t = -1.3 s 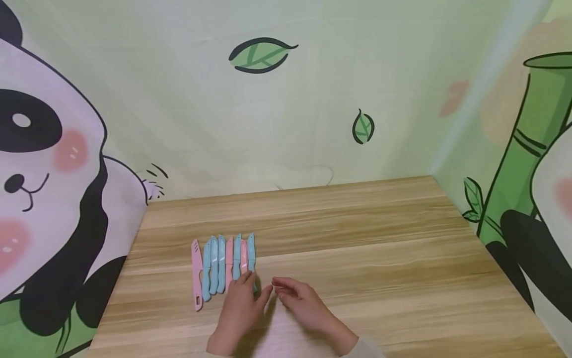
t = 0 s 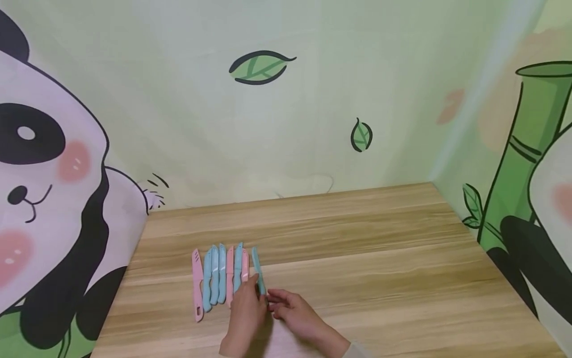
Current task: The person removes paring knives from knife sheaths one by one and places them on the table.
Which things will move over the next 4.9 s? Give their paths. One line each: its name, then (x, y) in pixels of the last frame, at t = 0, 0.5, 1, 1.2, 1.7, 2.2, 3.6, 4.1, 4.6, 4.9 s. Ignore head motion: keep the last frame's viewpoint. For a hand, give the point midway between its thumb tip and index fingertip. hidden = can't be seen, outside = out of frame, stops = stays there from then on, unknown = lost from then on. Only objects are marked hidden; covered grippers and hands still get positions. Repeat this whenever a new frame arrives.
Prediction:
blue-handled paring knife: (260, 277) (263, 278) (265, 277) (267, 277) (271, 277) (275, 275) (292, 272) (302, 268) (306, 266) (310, 264)
blue knife sheath: (256, 260) (260, 259) (265, 258) (266, 258) (266, 256) (269, 252) (288, 248) (300, 243) (304, 241) (308, 240)
left hand: (260, 275) (262, 276) (261, 276) (262, 277) (270, 280) (275, 277) (289, 270) (298, 267) (300, 265) (304, 264)
right hand: (268, 289) (269, 288) (270, 288) (272, 287) (276, 282) (280, 278) (292, 269) (302, 265) (304, 263) (307, 261)

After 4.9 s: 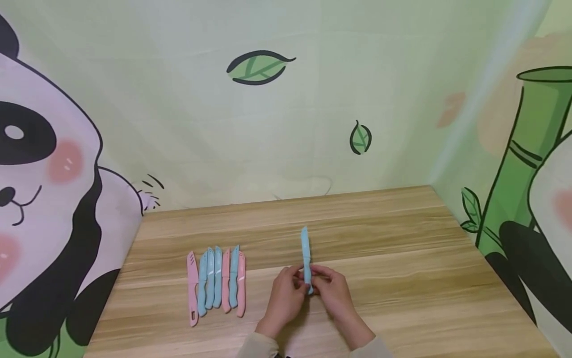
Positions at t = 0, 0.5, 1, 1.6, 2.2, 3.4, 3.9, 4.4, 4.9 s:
blue-handled paring knife: (307, 267) (314, 267) (317, 269) (315, 275) (315, 276) (314, 280) (313, 283) (312, 288) (312, 294)
left hand: (302, 267) (309, 269) (309, 262) (308, 245) (307, 245) (307, 244) (306, 242) (304, 237) (301, 234)
right hand: (305, 265) (310, 263) (311, 266) (309, 269) (309, 271) (309, 279) (308, 283) (308, 287) (307, 292)

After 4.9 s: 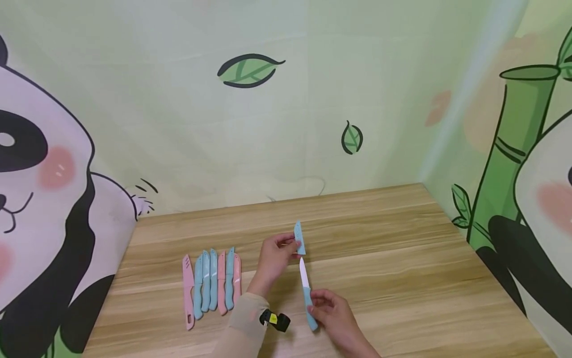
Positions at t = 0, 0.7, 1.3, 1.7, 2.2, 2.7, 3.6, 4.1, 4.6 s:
blue-handled paring knife: (307, 293) (312, 291) (323, 275) (322, 269) (318, 258) (314, 251) (311, 247) (310, 245) (311, 241)
blue knife sheath: (299, 239) (298, 239) (302, 257) (303, 263) (303, 261) (304, 258) (304, 255) (304, 251) (306, 249)
left hand: (295, 234) (294, 235) (298, 252) (299, 259) (297, 255) (298, 251) (301, 253) (301, 248) (301, 247)
right hand: (303, 292) (307, 289) (317, 273) (316, 267) (313, 258) (310, 250) stops

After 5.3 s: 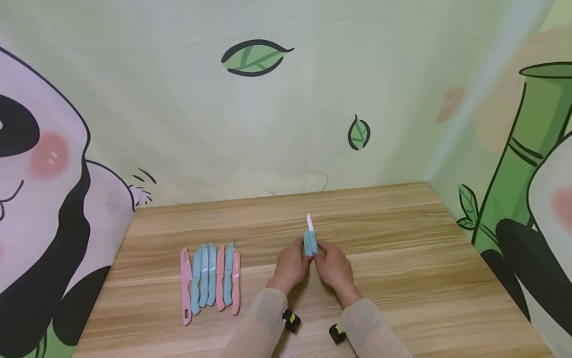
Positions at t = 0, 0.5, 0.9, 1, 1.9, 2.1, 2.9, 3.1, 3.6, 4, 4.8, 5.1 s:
pink-handled paring knife: (235, 283) (235, 283) (235, 283) (235, 283) hidden hidden (244, 289) (248, 288) (251, 288) (252, 290) (274, 287) (283, 287)
pink knife sheath: (236, 263) (236, 263) (236, 263) (236, 263) (236, 263) (236, 263) (245, 268) (251, 267) (249, 267) (247, 267) (268, 261) (278, 260)
left hand: (302, 241) (302, 242) (300, 251) (300, 253) (253, 263) (244, 270) (245, 276) (246, 276) (248, 273) (248, 273) (271, 273) (280, 274)
right hand: (310, 241) (310, 240) (313, 246) (313, 248) (275, 274) (264, 278) (249, 289) (249, 289) (253, 287) (257, 287) (272, 279) (282, 279)

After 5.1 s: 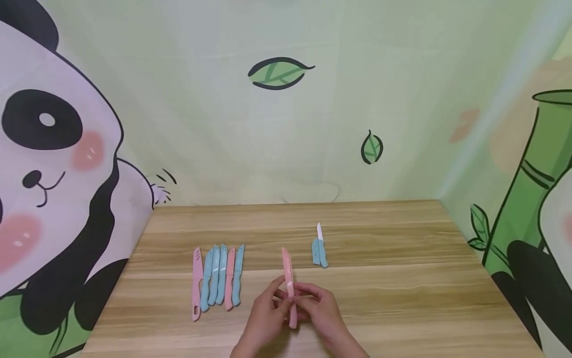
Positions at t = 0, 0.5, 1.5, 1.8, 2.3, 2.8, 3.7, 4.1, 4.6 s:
pink-handled paring knife: (290, 291) (303, 290) (314, 293) (314, 294) (314, 296) (316, 296) (317, 299) stops
pink knife sheath: (287, 265) (300, 263) (311, 266) (311, 267) (313, 269) (313, 269) (315, 270) (315, 268) (317, 262)
left hand: (288, 278) (299, 278) (312, 286) (312, 287) (312, 289) (314, 295) (315, 298) stops
right hand: (290, 283) (300, 280) (311, 281) (311, 282) (312, 269) (310, 266) (312, 266) (313, 265) (314, 259)

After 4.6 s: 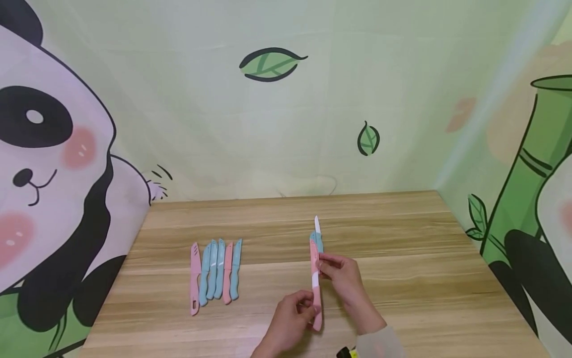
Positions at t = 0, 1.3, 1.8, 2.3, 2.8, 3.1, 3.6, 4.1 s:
pink-handled paring knife: (316, 293) (320, 299) (323, 272) (327, 248) (332, 244) (334, 245) (334, 241) (330, 238)
pink knife sheath: (315, 256) (321, 240) (338, 242) (341, 248) (342, 251) (342, 250) (341, 247) (337, 243)
left hand: (315, 294) (316, 299) (319, 270) (322, 253) (329, 255) (332, 253) (331, 249) (325, 244)
right hand: (311, 253) (316, 238) (332, 240) (336, 246) (338, 247) (338, 247) (337, 246) (334, 240)

